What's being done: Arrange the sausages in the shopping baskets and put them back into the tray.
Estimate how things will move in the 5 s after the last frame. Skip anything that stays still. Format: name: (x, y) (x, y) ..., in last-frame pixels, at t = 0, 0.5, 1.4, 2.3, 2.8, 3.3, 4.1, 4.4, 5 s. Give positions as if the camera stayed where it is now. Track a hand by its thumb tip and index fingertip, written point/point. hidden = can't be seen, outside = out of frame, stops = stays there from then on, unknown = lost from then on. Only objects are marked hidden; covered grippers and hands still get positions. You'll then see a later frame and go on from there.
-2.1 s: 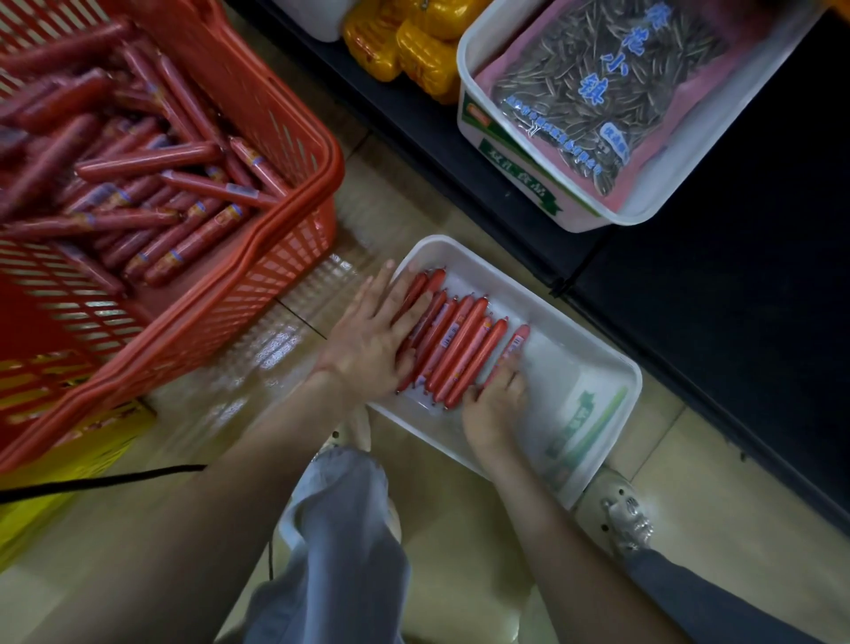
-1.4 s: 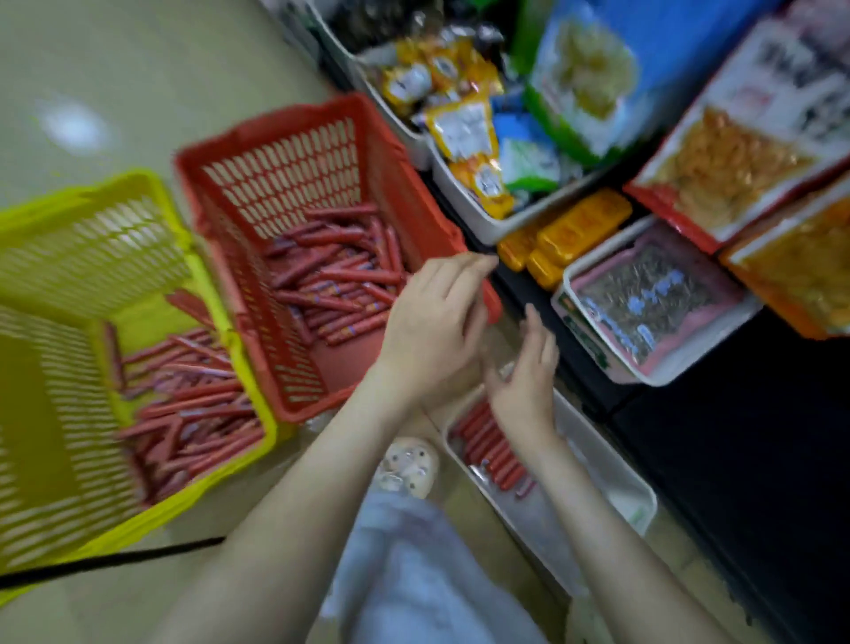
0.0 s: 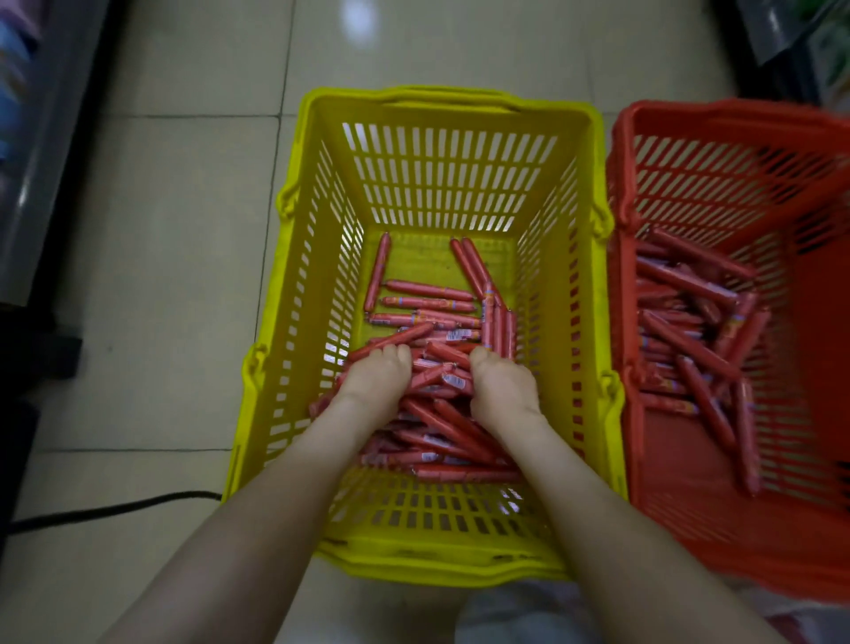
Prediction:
bunch of red sausages: (388, 361) (429, 273) hidden outside outside outside outside outside outside
bunch of red sausages: (467, 372) (580, 282) hidden outside outside outside outside outside outside
left hand: (388, 385)/(400, 339) (464, 300)/(472, 149) unknown
right hand: (485, 385)/(480, 351) (623, 293)/(627, 252) unknown

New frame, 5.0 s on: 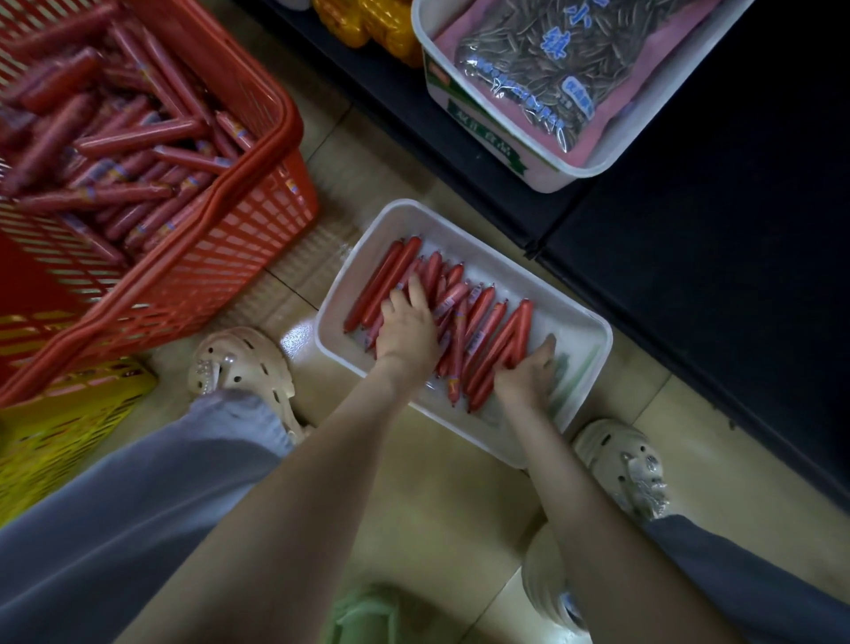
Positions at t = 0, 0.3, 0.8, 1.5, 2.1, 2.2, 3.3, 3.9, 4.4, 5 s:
left hand: (432, 321)/(411, 270) (435, 331)/(431, 279) (432, 327)/(434, 275) outside (14, 465)/outside (36, 468)/outside outside unknown
right hand: (499, 363)/(547, 332) (452, 356)/(512, 313) (468, 352)/(517, 318) (56, 279)/(86, 103) (8, 457)/outside (54, 442)/outside outside unknown

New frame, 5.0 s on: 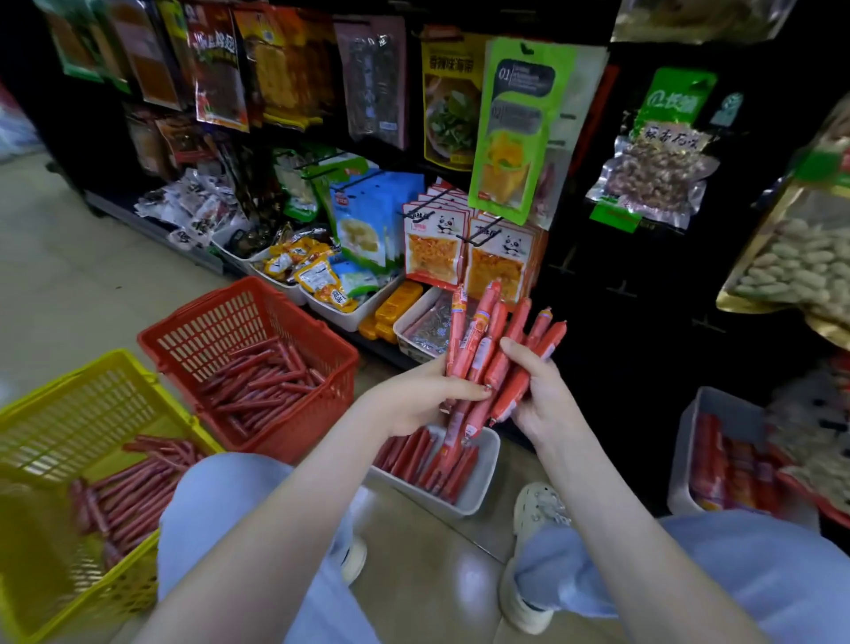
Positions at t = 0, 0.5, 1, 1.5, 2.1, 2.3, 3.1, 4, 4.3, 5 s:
bunch of red sausages: (494, 361) (464, 373) (442, 412) (424, 446) (428, 459) (434, 458) (427, 452) (436, 461) (434, 462) (442, 466)
left hand: (486, 400)/(495, 361) (455, 404)/(459, 371) (432, 434)/(431, 415) (406, 452)/(403, 421) (411, 474)/(393, 447) (403, 465)/(392, 439) (421, 444)/(406, 423) (424, 467)/(426, 439) (418, 461)/(417, 433) (434, 470)/(425, 438)
right hand: (494, 345)/(488, 329) (458, 364)/(459, 353) (437, 409)/(440, 401) (435, 462)/(454, 437) (439, 469)/(451, 438) (455, 474)/(478, 453) (418, 475)/(445, 443) (434, 476)/(449, 446) (447, 481)/(459, 448) (456, 485)/(475, 456)

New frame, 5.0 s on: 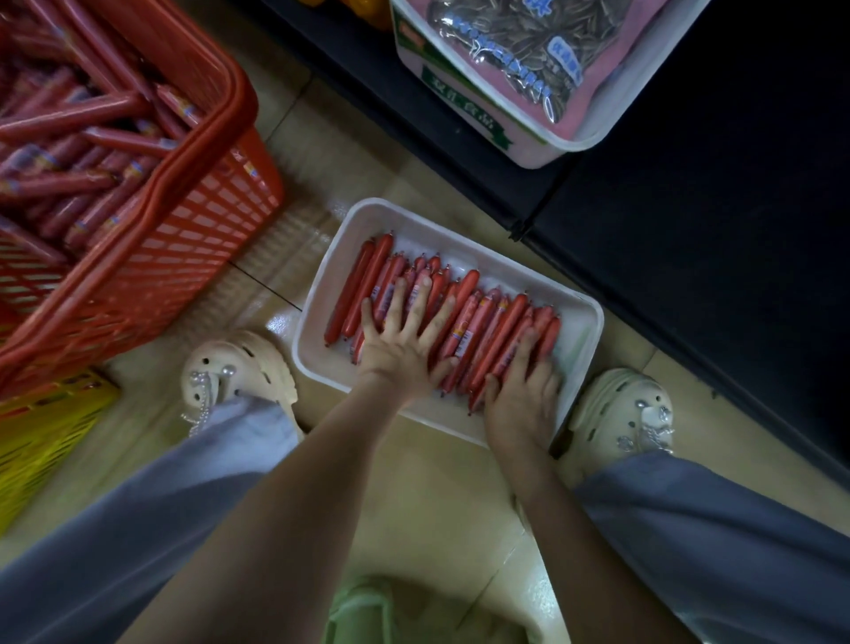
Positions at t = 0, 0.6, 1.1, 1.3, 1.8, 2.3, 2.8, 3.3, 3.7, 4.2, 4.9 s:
bunch of red sausages: (471, 339) (499, 388) hidden hidden hidden hidden hidden hidden hidden hidden hidden
bunch of red sausages: hidden hidden hidden hidden outside outside outside outside hidden hidden (530, 492)
left hand: (458, 354)/(446, 291) (515, 334)/(501, 252) unknown
right hand: (494, 374)/(537, 332) (550, 359)/(590, 296) unknown

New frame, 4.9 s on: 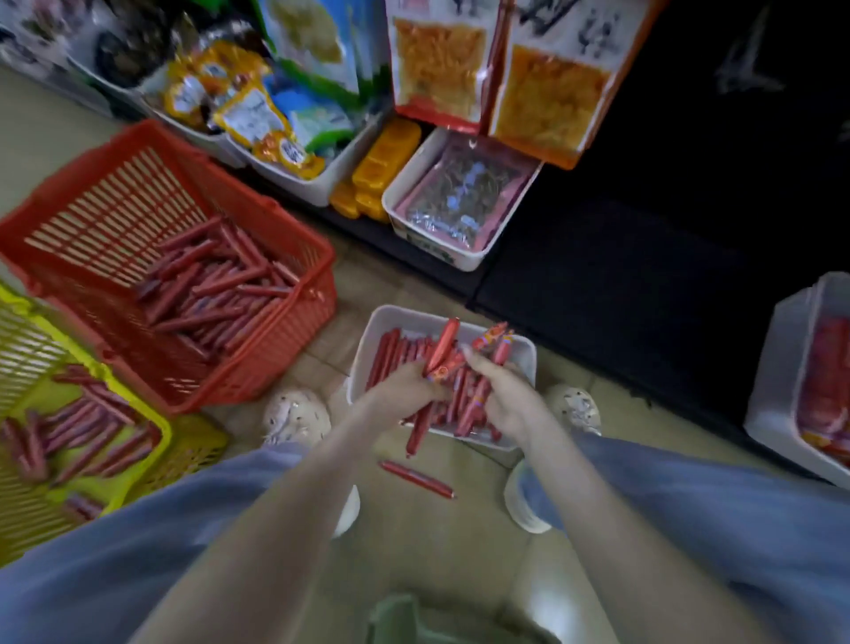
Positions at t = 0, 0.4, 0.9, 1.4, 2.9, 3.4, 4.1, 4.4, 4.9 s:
bunch of red sausages: (460, 374) (446, 366) (435, 369) (425, 375) (425, 375) hidden hidden hidden hidden
single red sausage: (417, 479) (417, 479) (417, 479) (402, 458) hidden hidden hidden hidden hidden
bunch of red sausages: hidden hidden hidden hidden hidden hidden (89, 452) (89, 452) (106, 468)
left hand: (446, 397)/(450, 388) (430, 377)/(429, 366) (409, 409)/(403, 380) (358, 481)/(364, 430) (391, 340)/(384, 306) outside (120, 486)/(69, 450) (157, 500)/(106, 448) (151, 494)/(99, 447)
right hand: (460, 355)/(460, 357) (456, 366)/(454, 365) (434, 414)/(445, 383) (398, 467)/(405, 472) (432, 349)/(440, 319) outside (116, 435)/(94, 429) (117, 435)/(111, 429) (146, 452)/(133, 440)

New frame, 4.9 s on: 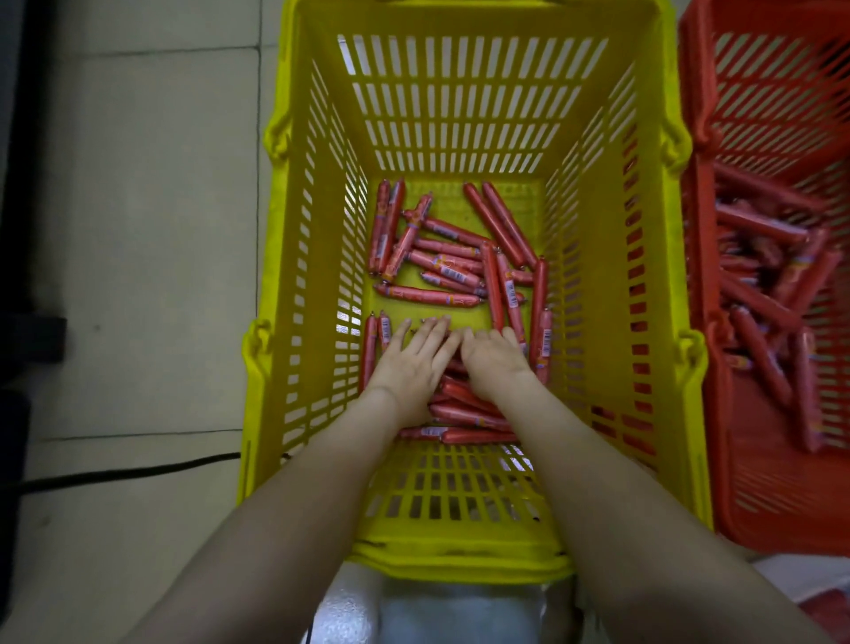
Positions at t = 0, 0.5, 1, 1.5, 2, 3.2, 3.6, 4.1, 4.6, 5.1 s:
bunch of red sausages: (454, 356) (470, 314) (448, 315) (440, 308) (457, 309) hidden outside outside outside outside
left hand: (443, 409)/(457, 317) (459, 305)/(452, 272) (442, 337)/(437, 310) (460, 309)/(456, 294) (475, 337)/(476, 312) unknown
right hand: (470, 357)/(466, 327) (489, 310)/(477, 276) (490, 319)/(507, 293) (451, 292)/(438, 277) (452, 296)/(445, 289) unknown

